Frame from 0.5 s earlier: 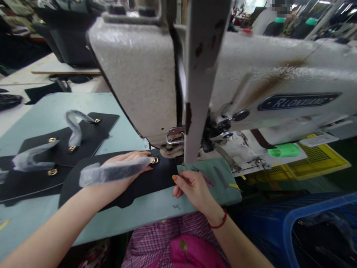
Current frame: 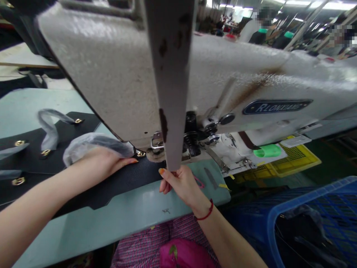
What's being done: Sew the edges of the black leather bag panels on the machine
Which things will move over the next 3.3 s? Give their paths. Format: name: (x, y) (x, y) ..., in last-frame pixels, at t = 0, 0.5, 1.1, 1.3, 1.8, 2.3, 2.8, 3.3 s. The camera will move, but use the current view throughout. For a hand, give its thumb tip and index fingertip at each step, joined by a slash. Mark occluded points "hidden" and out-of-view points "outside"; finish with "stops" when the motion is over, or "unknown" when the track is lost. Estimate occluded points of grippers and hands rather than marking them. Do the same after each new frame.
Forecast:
black leather bag panel with plastic-wrapped handle: (109, 185) (110, 177) (117, 171) (118, 171) (114, 172) (115, 170) (112, 168) (109, 181)
right hand: (160, 168)/(162, 187) (159, 162)/(162, 178) (159, 164)/(160, 179) (161, 166)/(160, 180) (160, 167)/(159, 177) (163, 170)/(161, 179) (161, 186)/(160, 194) (163, 188)/(161, 195)

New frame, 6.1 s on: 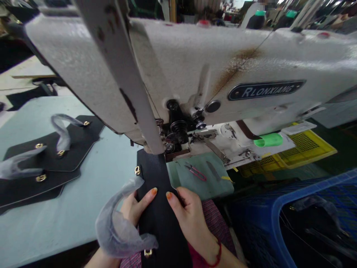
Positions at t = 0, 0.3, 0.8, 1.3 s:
black leather bag panel with plastic-wrapped handle: (160, 212) (160, 212) (160, 207) (161, 198)
right hand: (169, 193)/(177, 208) (168, 194)/(173, 209) (167, 187)/(172, 201) (165, 173)/(169, 185)

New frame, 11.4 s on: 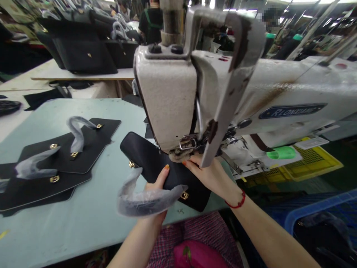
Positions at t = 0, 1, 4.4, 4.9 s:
black leather bag panel with plastic-wrapped handle: (165, 170) (162, 168) (138, 180) (141, 181)
left hand: (175, 173)/(167, 164) (159, 149)/(155, 145) (172, 161)/(177, 164) (129, 201)/(129, 180)
right hand: (186, 162)/(186, 167) (177, 180)/(173, 185) (179, 185)/(178, 195) (167, 166)/(175, 183)

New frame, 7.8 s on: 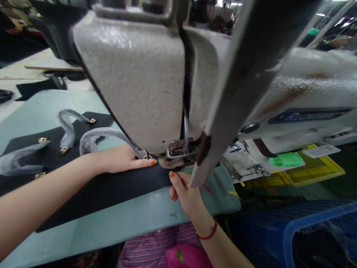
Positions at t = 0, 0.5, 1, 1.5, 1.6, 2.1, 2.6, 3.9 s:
black leather bag panel with plastic-wrapped handle: (109, 186) (113, 178) (103, 184) (102, 181) (101, 180) (101, 178) hidden (123, 230)
right hand: (172, 172)/(172, 193) (170, 162)/(165, 179) (170, 162)/(166, 177) (172, 177)/(166, 194) (171, 184)/(166, 203) (166, 193)/(162, 213) (170, 192)/(166, 214) (160, 167)/(162, 185)

